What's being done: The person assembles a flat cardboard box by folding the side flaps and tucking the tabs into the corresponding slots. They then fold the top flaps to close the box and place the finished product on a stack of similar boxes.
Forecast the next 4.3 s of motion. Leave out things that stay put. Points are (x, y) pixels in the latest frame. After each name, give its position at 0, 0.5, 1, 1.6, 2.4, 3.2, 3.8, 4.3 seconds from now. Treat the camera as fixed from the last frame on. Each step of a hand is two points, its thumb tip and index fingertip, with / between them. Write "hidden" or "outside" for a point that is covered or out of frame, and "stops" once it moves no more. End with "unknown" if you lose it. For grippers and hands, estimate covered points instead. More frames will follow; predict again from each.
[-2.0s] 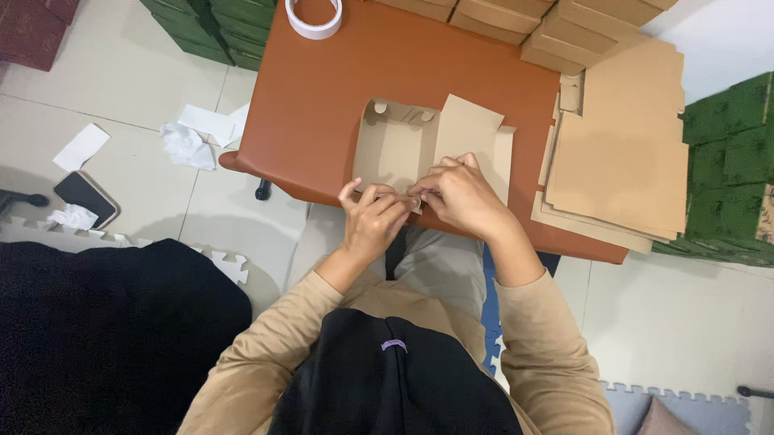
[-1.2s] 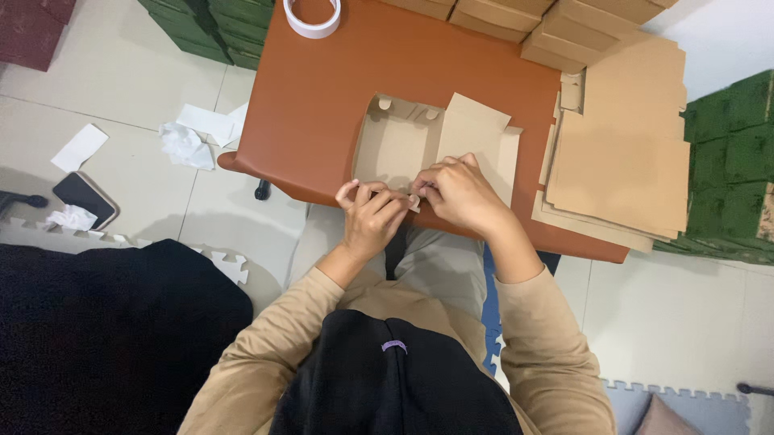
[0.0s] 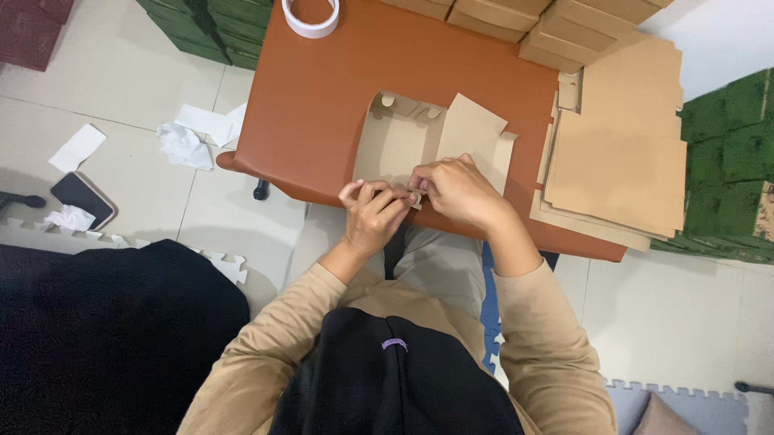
left hand: (408, 201)/(405, 208) (411, 205)/(410, 203) (397, 198)/(395, 192) (396, 195)/(394, 187) (394, 196)/(393, 199) (397, 196)/(392, 206) (392, 196)/(391, 194) (396, 194)/(389, 199)
right hand: (427, 186)/(418, 196) (420, 193)/(415, 194) (418, 197)/(412, 195) (418, 188)/(408, 191) (409, 197)/(405, 187) (415, 187)/(406, 190) (412, 180)/(407, 184) (516, 177)/(512, 166)

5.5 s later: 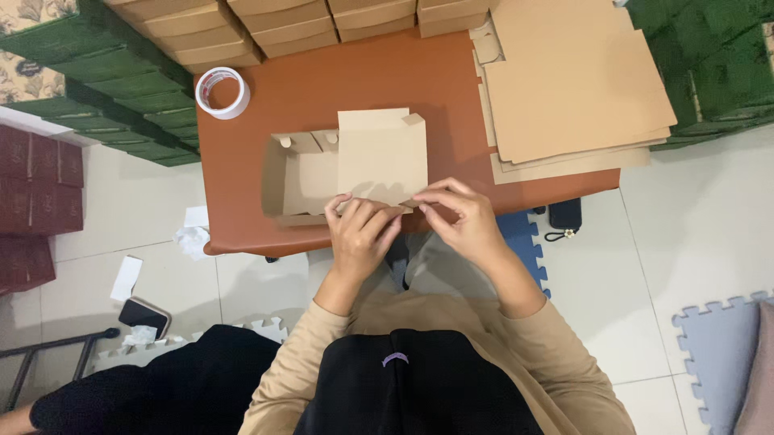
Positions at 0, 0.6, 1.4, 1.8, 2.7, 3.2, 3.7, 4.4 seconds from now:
left hand: (398, 213)/(398, 212) (406, 219)/(404, 228) (403, 224)/(403, 235) (404, 224)/(406, 235) (400, 221)/(403, 231) (403, 225)/(404, 234) (391, 218)/(394, 224) (391, 220)/(393, 223)
right hand: (422, 202)/(412, 198) (416, 207)/(405, 208) (412, 215)/(406, 219) (412, 209)/(410, 218) (408, 208)/(410, 215) (415, 210)/(417, 215) (406, 207)/(403, 209) (396, 213)/(391, 215)

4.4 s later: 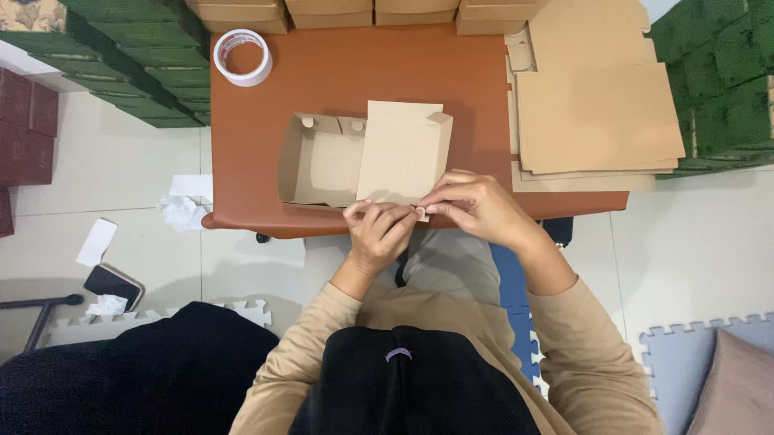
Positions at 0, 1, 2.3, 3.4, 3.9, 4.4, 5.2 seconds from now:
brown cardboard box with hinged lid: (364, 157) (365, 157) (388, 142) (370, 164) (365, 168) (367, 164) (385, 156)
left hand: (416, 214)/(417, 217) (421, 213)/(422, 212) (330, 202)/(350, 192) (368, 238)/(364, 238) (357, 248)/(353, 252) (358, 243)/(355, 242) (365, 248)/(367, 234)
right hand: (426, 208)/(420, 209) (430, 203)/(433, 210) (450, 189)/(451, 177) (379, 237)/(378, 242) (367, 245)/(369, 253) (370, 238)/(370, 247) (373, 234)/(376, 234)

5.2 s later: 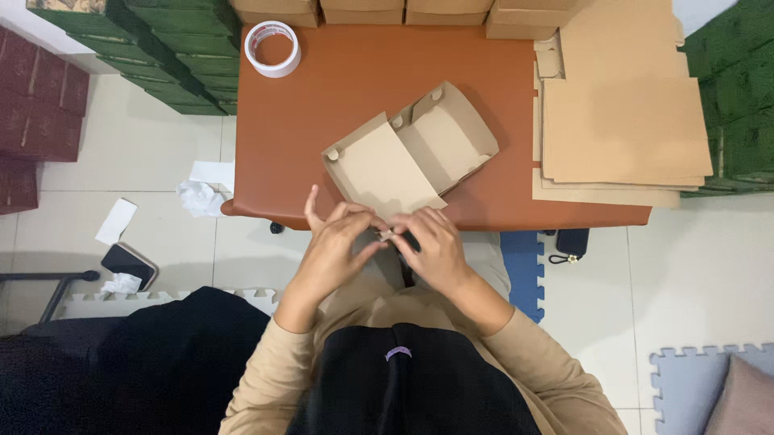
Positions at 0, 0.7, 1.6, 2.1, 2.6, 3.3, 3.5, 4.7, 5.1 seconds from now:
brown cardboard box with hinged lid: (409, 155) (417, 156) (400, 168) (407, 171) (352, 129) (332, 156) (354, 143) (353, 162) (352, 162)
left hand: (382, 245)/(385, 230) (378, 237)/(373, 233) (420, 272)/(422, 232) (354, 208)/(351, 182) (404, 174)/(380, 163) (282, 204)/(240, 162) (346, 232)/(255, 154) (380, 220)/(306, 154) (364, 203)/(304, 164)
right hand: (391, 231)/(394, 231) (390, 224)/(392, 227) (430, 247)/(423, 237) (454, 222)/(455, 193) (421, 202)/(459, 155) (400, 129)/(406, 113) (402, 133)/(420, 97) (407, 183)/(390, 146) (378, 218)/(373, 178)

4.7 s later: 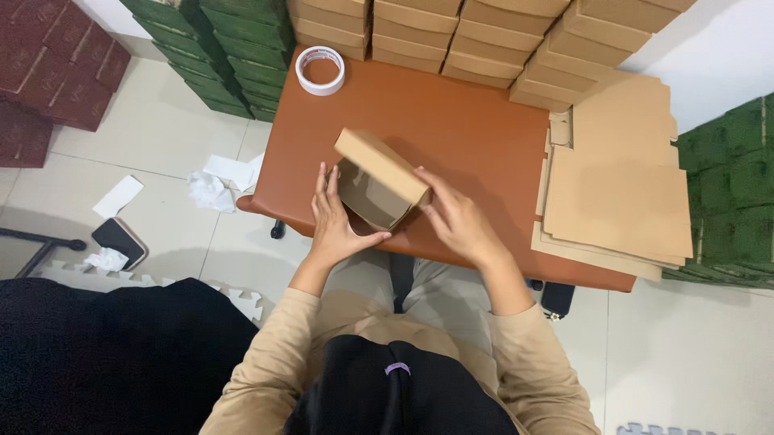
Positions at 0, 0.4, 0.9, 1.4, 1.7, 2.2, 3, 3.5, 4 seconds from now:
brown cardboard box with hinged lid: (380, 179) (377, 179) (397, 179) (398, 174) stops
left hand: (391, 238)/(336, 164) (379, 219)/(331, 172) (355, 202)/(355, 177) (356, 200)/(355, 180) (358, 201)/(357, 179) (368, 204)/(358, 179) (367, 180)/(369, 151) (374, 180)/(367, 130) (377, 165)/(372, 129)
right hand: (425, 207)/(417, 171) (391, 235)/(395, 197) (424, 219)/(419, 200) (428, 214)/(430, 193) (430, 212)/(430, 192) (428, 214)/(429, 195) (428, 197)/(434, 173) (423, 191)/(447, 155) (424, 192)/(447, 159)

